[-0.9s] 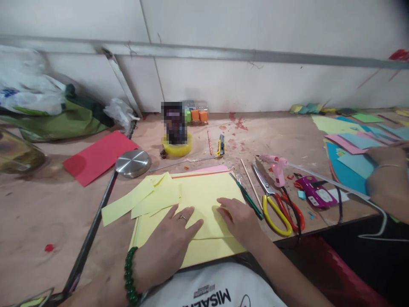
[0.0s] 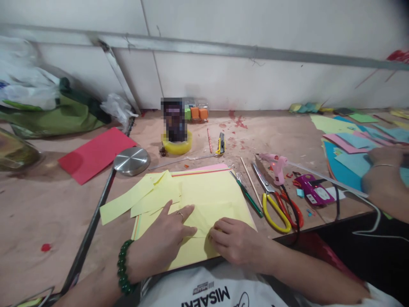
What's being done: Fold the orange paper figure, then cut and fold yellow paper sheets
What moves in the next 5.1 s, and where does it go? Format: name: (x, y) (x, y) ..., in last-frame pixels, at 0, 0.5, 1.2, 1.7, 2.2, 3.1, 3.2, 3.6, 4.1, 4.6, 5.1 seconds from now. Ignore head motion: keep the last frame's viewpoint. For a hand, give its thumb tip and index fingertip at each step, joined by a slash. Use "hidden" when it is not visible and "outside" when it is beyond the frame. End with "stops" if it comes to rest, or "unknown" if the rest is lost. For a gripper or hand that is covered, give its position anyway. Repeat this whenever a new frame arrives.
left hand: (177, 233)/(191, 241) (190, 246)/(203, 239) (161, 255)/(181, 244) (192, 243)/(202, 237) (166, 248)/(179, 244) (173, 241)/(179, 246) (175, 234)/(184, 226) (184, 231)/(197, 226) (170, 244)/(174, 257) (176, 226)/(185, 197) (183, 232)/(200, 225)
right hand: (214, 248)/(219, 249) (211, 246)/(211, 243) (234, 243)/(234, 247) (214, 248)/(217, 247) (241, 241)/(236, 243) (234, 226)/(231, 237) (229, 216)/(222, 213) (212, 226)/(207, 225) (236, 227)/(233, 237) (232, 214)/(228, 221) (223, 222)/(213, 223)

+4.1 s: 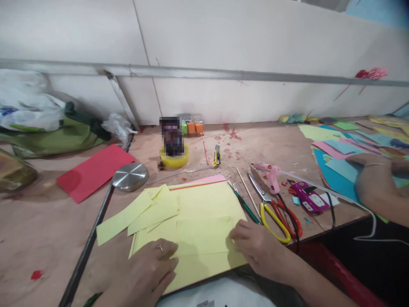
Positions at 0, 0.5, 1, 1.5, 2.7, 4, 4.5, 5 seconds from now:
yellow paper sheet: (204, 235) (203, 225) (201, 236) (205, 230) (202, 236) (214, 243) (215, 248) (215, 233)
left hand: (169, 263)/(173, 276) (175, 242)/(184, 211) (182, 248)/(199, 239) (172, 242)/(192, 233) (187, 257)/(190, 235) (189, 276)/(211, 269) (181, 256)/(201, 248) (191, 235)/(188, 248)
right hand: (236, 240)/(233, 251) (230, 227)/(227, 234) (222, 235)/(213, 237) (237, 234)/(220, 233) (226, 234)/(220, 233) (230, 235)/(224, 228) (233, 254)/(226, 240) (238, 234)/(237, 238)

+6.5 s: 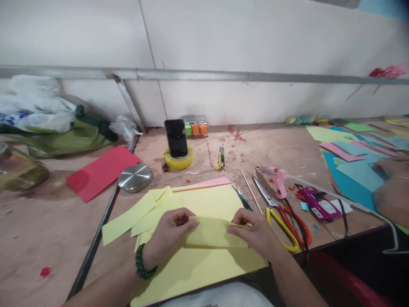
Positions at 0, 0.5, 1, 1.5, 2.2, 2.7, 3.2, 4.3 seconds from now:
left hand: (200, 222)/(196, 226) (199, 220)/(193, 226) (197, 220)/(192, 226) (196, 219)/(190, 228) (187, 223)/(185, 233) (188, 238)/(200, 239) (187, 265)/(201, 260) (194, 275)/(200, 263)
right hand: (229, 227)/(236, 230) (235, 216)/(236, 205) (236, 215)/(237, 205) (234, 214)/(235, 204) (231, 217)/(228, 208) (231, 219)/(221, 215) (223, 244)/(209, 249) (235, 248)/(229, 256)

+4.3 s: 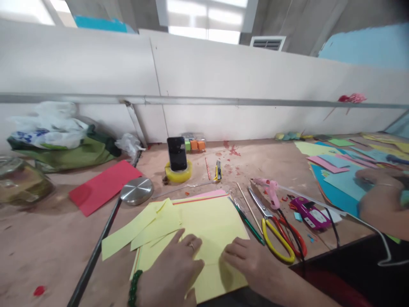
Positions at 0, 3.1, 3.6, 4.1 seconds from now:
yellow paper sheet: (212, 247) (202, 237) stops
right hand: (234, 260)/(228, 269) (189, 161)/(181, 149) (181, 167)/(172, 155) (190, 166)/(184, 157)

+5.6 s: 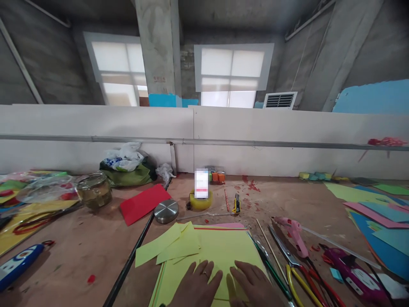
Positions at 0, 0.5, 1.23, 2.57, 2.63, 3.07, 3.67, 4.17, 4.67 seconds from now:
wide yellow paper strip: (178, 248) (178, 248) (178, 248) (178, 248) (178, 248) (178, 248) (178, 248) (186, 242) (185, 240)
left hand: (215, 291)/(222, 276) (205, 294)/(222, 286) outside/(205, 295) outside (209, 306)/outside (219, 299)/(212, 296) (205, 299)/(200, 297) (177, 272)/(189, 243) (169, 253)/(182, 234)
right hand: (234, 298)/(227, 272) (238, 288)/(227, 281) (238, 291)/(227, 277) (249, 293)/(237, 286) (243, 293)/(231, 277) (229, 294)/(225, 298) (238, 306)/(230, 273) (241, 303)/(230, 261) outside/(230, 263)

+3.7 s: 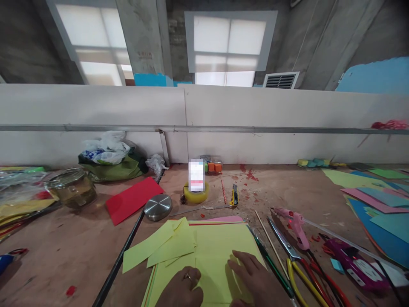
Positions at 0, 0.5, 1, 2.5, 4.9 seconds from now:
yellow paper sheet: (217, 281) (220, 281) (219, 280) (224, 272) (216, 279)
long yellow paper strip: (148, 247) (147, 247) (147, 246) (151, 240) (151, 240)
wide yellow paper strip: (171, 248) (178, 246) (178, 241) (174, 238) (174, 238)
left hand: (202, 298)/(197, 297) (170, 275)/(182, 243) (161, 254)/(176, 231) (194, 295)/(211, 250) unknown
right hand: (235, 303)/(228, 269) (239, 302)/(228, 258) (236, 305)/(227, 258) (247, 281)/(241, 270) (243, 252)/(240, 237)

